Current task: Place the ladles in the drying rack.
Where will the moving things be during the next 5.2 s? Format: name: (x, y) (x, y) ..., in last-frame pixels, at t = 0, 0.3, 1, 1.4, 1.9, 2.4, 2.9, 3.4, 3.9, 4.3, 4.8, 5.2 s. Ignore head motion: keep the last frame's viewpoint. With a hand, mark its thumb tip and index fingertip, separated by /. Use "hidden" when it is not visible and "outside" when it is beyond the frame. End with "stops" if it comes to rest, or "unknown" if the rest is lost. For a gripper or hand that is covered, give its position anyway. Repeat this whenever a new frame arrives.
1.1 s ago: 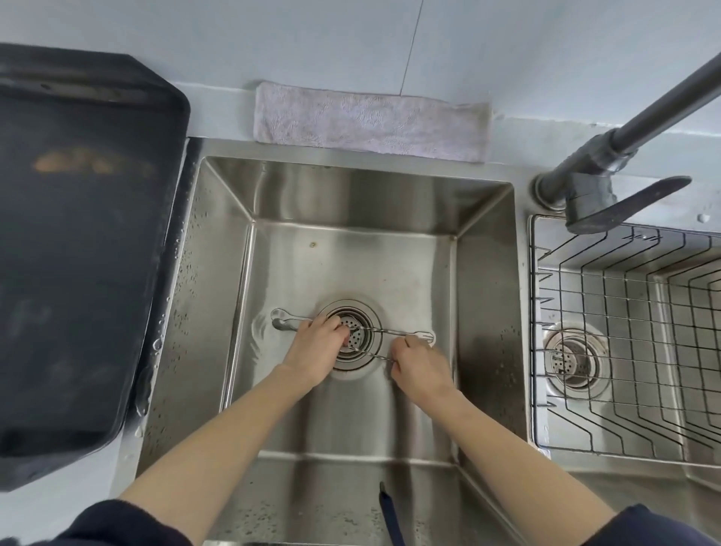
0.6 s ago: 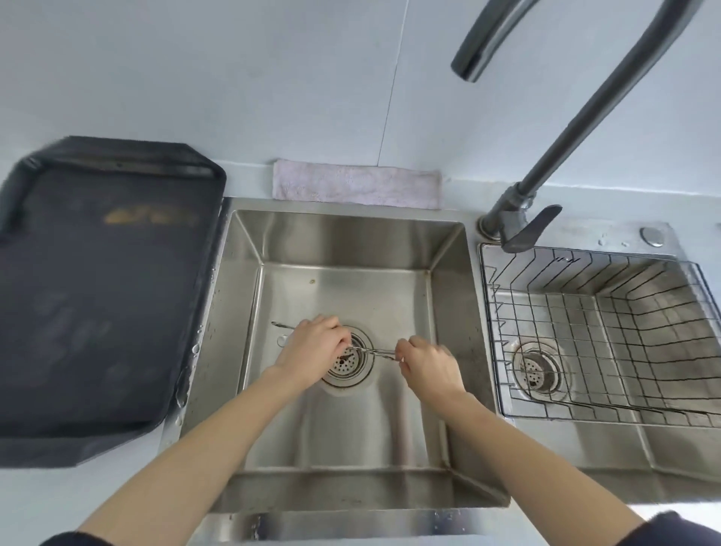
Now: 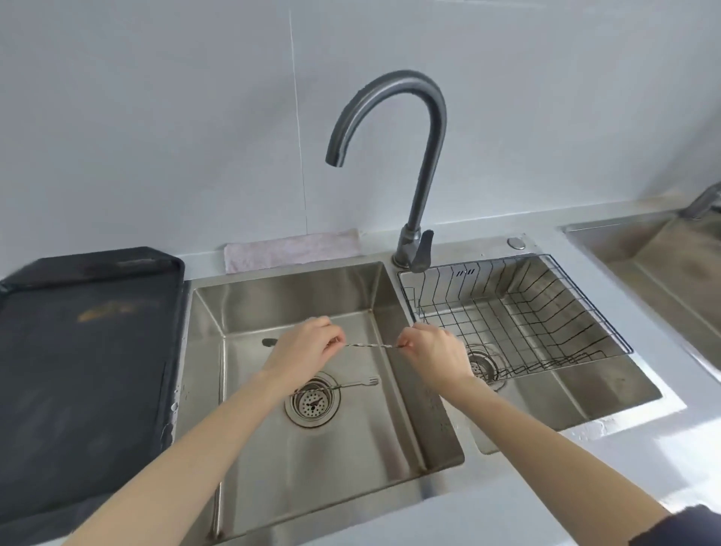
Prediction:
long twisted metal bar spoon: (351, 344) (402, 335) (494, 313) (481, 319) (477, 328) stops
left hand: (348, 336)/(348, 336) (399, 325)/(396, 325) (488, 305)/(487, 304) (475, 310)/(473, 312) (466, 320)/(465, 322) (465, 310)/(464, 312) (433, 300)/(431, 297) (340, 347)/(339, 328) (298, 377)/(298, 362) (294, 393)/(296, 382) (291, 396)/(297, 387) (289, 387)/(296, 383)
right hand: (410, 338)/(402, 336) (456, 322)/(448, 323) (534, 298)/(525, 302) (519, 305)/(511, 309) (509, 315)/(504, 317) (512, 312)/(503, 308) (480, 306)/(467, 299) (396, 335)/(382, 324) (364, 363)/(354, 360) (357, 374)/(349, 371) (357, 375)/(348, 371) (366, 396)/(355, 385)

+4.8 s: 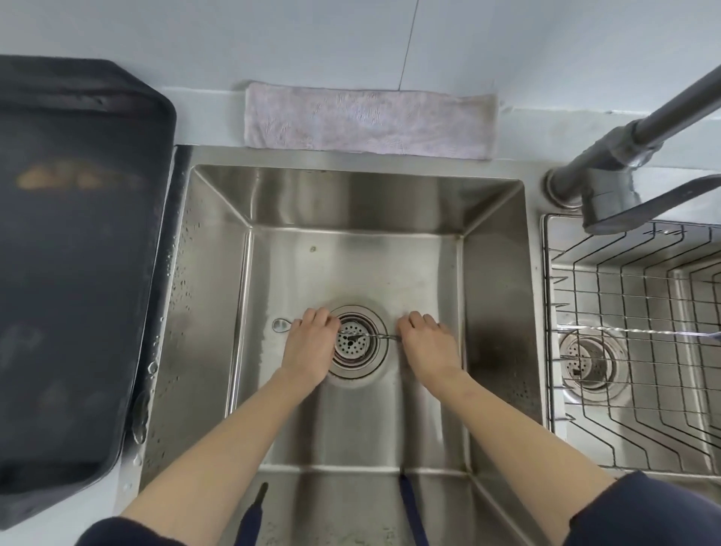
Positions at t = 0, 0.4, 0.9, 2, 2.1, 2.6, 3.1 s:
long twisted metal bar spoon: (356, 333) (355, 334) (358, 327) (626, 379) (681, 380) (706, 372) (660, 373)
left hand: (325, 334)/(334, 319) (323, 325)/(334, 318) (322, 340)/(327, 340) (620, 374)/(603, 352) (666, 375)/(644, 353) (685, 367)/(668, 353) (632, 364)/(619, 356)
right hand: (416, 333)/(404, 319) (421, 366)/(411, 348) (442, 329)/(424, 316) outside/(705, 345) outside outside (720, 370)/(693, 364)

